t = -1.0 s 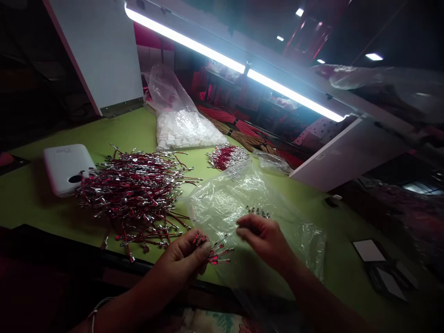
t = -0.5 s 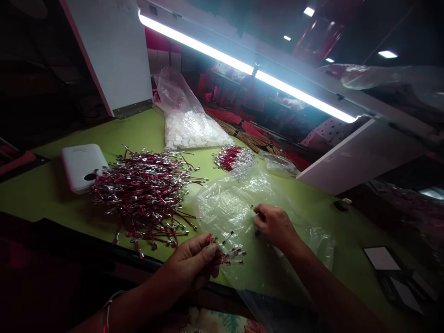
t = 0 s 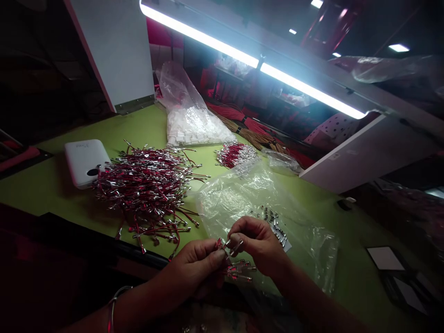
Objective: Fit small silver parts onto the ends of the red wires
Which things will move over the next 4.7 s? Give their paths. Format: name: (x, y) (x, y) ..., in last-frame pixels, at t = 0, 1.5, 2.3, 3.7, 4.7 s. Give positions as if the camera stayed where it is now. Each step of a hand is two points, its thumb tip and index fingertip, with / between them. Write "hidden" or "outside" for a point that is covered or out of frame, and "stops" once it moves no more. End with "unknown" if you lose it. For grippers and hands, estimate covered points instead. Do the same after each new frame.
small bunch of red wires with silver ends: (232, 264) (227, 250) (230, 272) (234, 270) (223, 197)
left hand: (230, 251)/(228, 268) (227, 242)/(218, 255) (232, 259)/(220, 280) (233, 259)/(227, 279) (220, 201)/(216, 211)
right hand: (232, 239)/(234, 239) (262, 208)/(257, 210) (226, 248)/(231, 252) (225, 240)/(228, 240) (244, 254)/(237, 231)

